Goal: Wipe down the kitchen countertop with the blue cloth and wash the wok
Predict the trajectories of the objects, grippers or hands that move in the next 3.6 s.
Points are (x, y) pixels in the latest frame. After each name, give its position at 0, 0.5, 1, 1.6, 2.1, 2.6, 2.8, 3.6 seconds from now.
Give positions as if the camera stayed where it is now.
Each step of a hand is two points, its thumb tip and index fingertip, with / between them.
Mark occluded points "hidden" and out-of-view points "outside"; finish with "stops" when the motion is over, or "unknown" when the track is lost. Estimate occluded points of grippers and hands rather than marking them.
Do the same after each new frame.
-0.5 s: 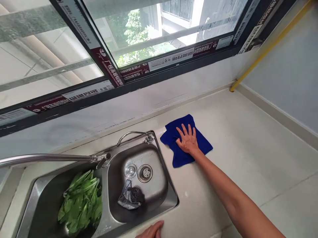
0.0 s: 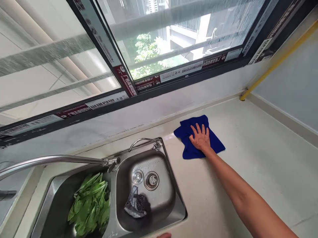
blue cloth: (198, 138) (223, 168) (256, 219) outside (228, 219) (217, 215) (209, 210) (188, 165)
right hand: (192, 135)/(192, 126) (217, 163)/(216, 150) (249, 208)/(249, 191) outside/(252, 227) (219, 216)/(219, 197) outside outside (205, 206)/(196, 190)

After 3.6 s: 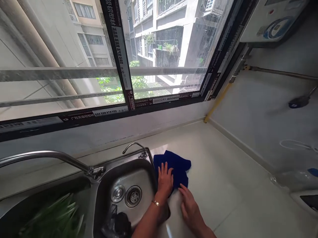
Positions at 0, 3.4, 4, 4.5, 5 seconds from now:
blue cloth: (171, 170) (131, 153) (141, 175) (166, 169) (159, 157)
left hand: (172, 175)/(173, 169) (129, 163)/(131, 160) (133, 175)/(135, 172) (162, 168)/(156, 160) (161, 161)/(155, 154)
right hand: (185, 203)/(178, 190) (197, 204)/(194, 205) (197, 203)/(193, 204) (197, 204)/(193, 204) (197, 205)/(194, 206)

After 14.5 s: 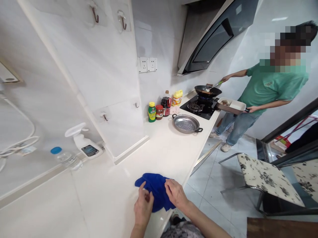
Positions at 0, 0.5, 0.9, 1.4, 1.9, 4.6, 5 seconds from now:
blue cloth: (156, 191) (155, 191) (146, 188) (140, 181) (136, 173) (42, 206) (49, 215)
left hand: (150, 192)/(144, 182) (143, 185)/(137, 180) (121, 178)/(117, 171) (117, 179)/(109, 170) (122, 184)/(116, 171) (65, 184)/(57, 183) (79, 193)/(68, 189)
right hand: (167, 185)/(164, 188) (162, 186)/(163, 189) (169, 164)/(170, 170) (154, 160)/(157, 168) (143, 156)/(144, 161) (157, 189)/(158, 192) (158, 188)/(157, 191)

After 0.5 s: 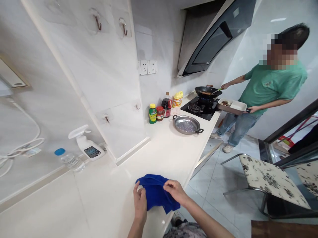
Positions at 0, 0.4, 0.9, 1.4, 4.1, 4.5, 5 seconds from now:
blue cloth: (157, 192) (147, 189) (141, 182) (138, 174) (45, 208) (52, 217) (100, 209)
left hand: (144, 187)/(139, 182) (123, 179)/(119, 172) (119, 180)/(111, 171) (124, 186)/(118, 173) (68, 186)/(60, 185) (82, 194)/(71, 191) (119, 195)/(111, 187)
right hand: (163, 187)/(165, 190) (170, 165)/(171, 171) (155, 161)/(158, 169) (144, 157)/(145, 162) (158, 190)/(159, 193) stops

